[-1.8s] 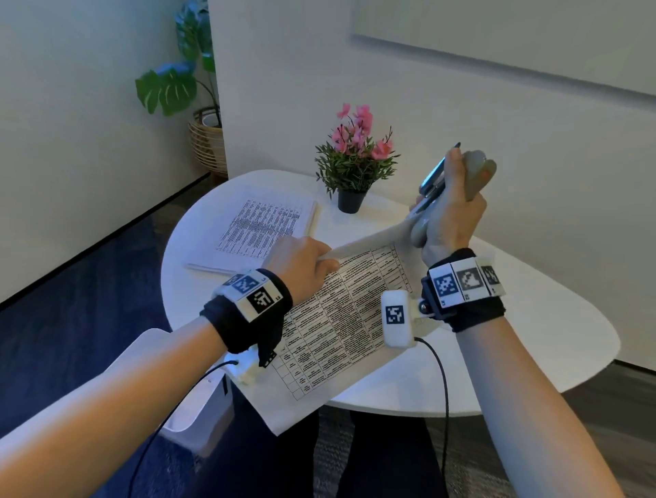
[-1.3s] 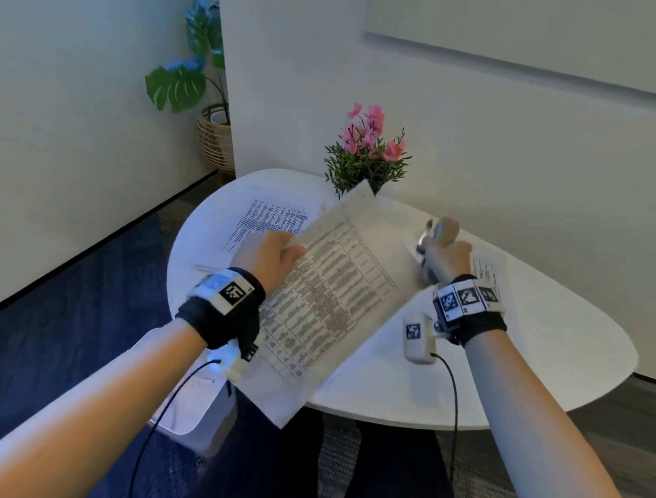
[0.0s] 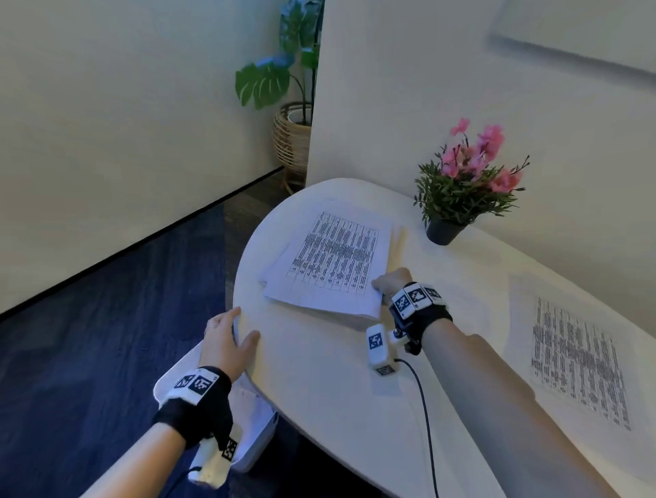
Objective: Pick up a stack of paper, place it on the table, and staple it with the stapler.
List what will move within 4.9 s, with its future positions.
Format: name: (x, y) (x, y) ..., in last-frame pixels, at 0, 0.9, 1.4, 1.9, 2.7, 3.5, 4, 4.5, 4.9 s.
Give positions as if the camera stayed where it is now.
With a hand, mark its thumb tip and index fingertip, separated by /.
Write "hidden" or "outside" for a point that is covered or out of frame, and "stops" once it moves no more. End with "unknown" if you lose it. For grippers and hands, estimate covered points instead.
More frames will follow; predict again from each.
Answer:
grey stapler: hidden (495, 372) (495, 372) (495, 372) hidden (584, 369) (497, 404) (457, 375) (443, 363)
set of printed sheets: (577, 359) (577, 359) (582, 363) (603, 360) (475, 314) (442, 451) outside outside outside
left hand: (254, 332)/(237, 309) (253, 337)/(248, 321) (250, 340)/(249, 325) (249, 345)/(249, 330) (400, 266)/(389, 248) (373, 361)/(362, 318) (429, 431)/(427, 373) (449, 461)/(439, 379) (449, 457)/(438, 384)
right hand: (379, 287)/(384, 281) (544, 336)/(566, 335) (602, 423)/(644, 440) outside (536, 389)/(547, 382) (584, 384)/(579, 389) (508, 423)/(517, 419) (460, 381)/(471, 368) (455, 370)/(465, 363)

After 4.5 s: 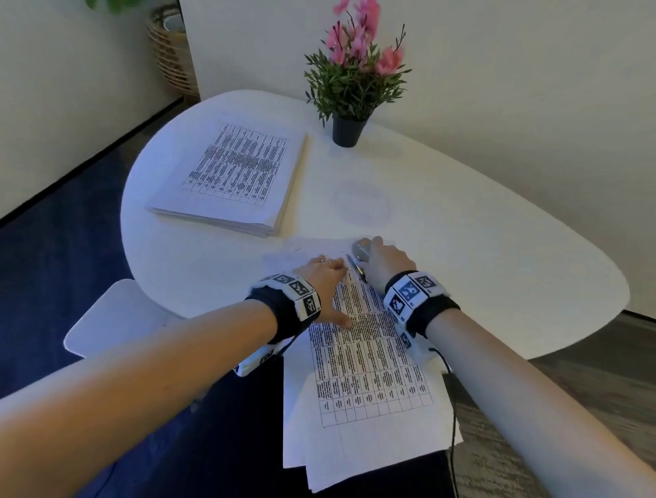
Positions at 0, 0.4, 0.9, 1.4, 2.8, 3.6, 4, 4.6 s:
grey stapler: (362, 257) (350, 250) (345, 235) (350, 243) (310, 243) (297, 226) (315, 221) (302, 263)
set of printed sheets: (364, 351) (361, 351) (363, 345) (360, 339) (355, 343) stops
left hand: (354, 322)/(346, 263) (354, 320)/(346, 268) (353, 316)/(344, 262) (332, 318)/(317, 256) (316, 307)/(292, 257) (315, 302)/(294, 267) (314, 299)/(293, 259) (319, 290)/(313, 279)
right hand: (364, 260)/(374, 249) (360, 253)/(370, 246) (350, 240)/(365, 233) (349, 248)/(365, 241) (317, 248)/(330, 236) (305, 233)/(321, 225) (318, 228)/(337, 222) (314, 285)/(305, 256)

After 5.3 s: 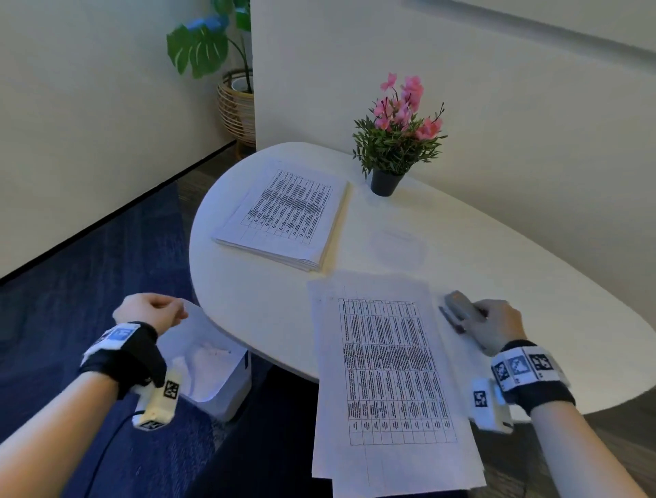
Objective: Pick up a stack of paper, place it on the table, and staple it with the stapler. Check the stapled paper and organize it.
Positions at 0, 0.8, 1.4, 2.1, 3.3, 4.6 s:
grey stapler: (463, 311) (482, 327) (482, 327) (482, 327) hidden (563, 200)
set of printed sheets: (391, 370) (391, 370) (383, 355) (424, 268) (409, 245) (398, 326)
left hand: (181, 300)/(184, 307) (298, 328)/(299, 311) (328, 337)/(302, 301) (396, 213)/(370, 183) (366, 239)/(352, 233) (384, 304)/(366, 294)
right hand: (466, 321)/(468, 323) (399, 367)/(450, 342) (402, 338)/(419, 322) (450, 263)/(465, 239) (418, 272)/(437, 255) (550, 166)/(536, 175)

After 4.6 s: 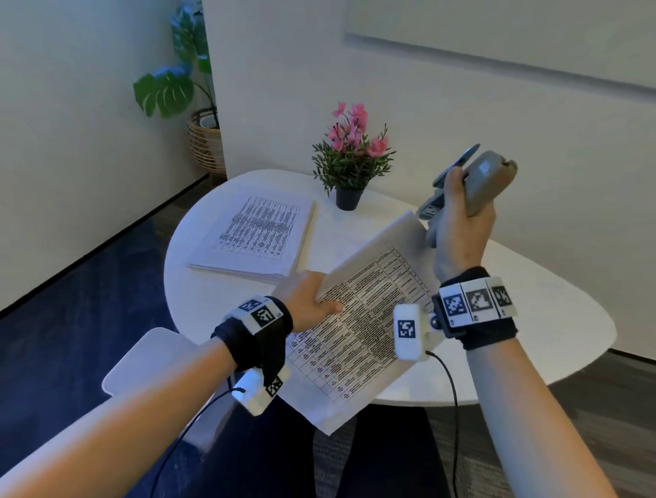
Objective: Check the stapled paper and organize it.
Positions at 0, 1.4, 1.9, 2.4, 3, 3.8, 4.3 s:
grey stapler: (469, 193) hidden (421, 296) (421, 296) (421, 296) (421, 296) (403, 299)
set of printed sheets: (359, 320) (288, 237) (256, 219) (255, 228) stops
left hand: (345, 302)/(329, 296) (246, 230)/(248, 229) (189, 303)/(176, 289) (191, 306)/(178, 291) (191, 306)/(174, 291) (206, 265)/(194, 255) (234, 319)/(217, 301)
right hand: (451, 166)/(446, 175) (336, 242)/(331, 257) (286, 232)/(285, 232) (287, 241)/(289, 235) (280, 250)/(302, 239) (315, 254)/(330, 254) (405, 308)/(412, 316)

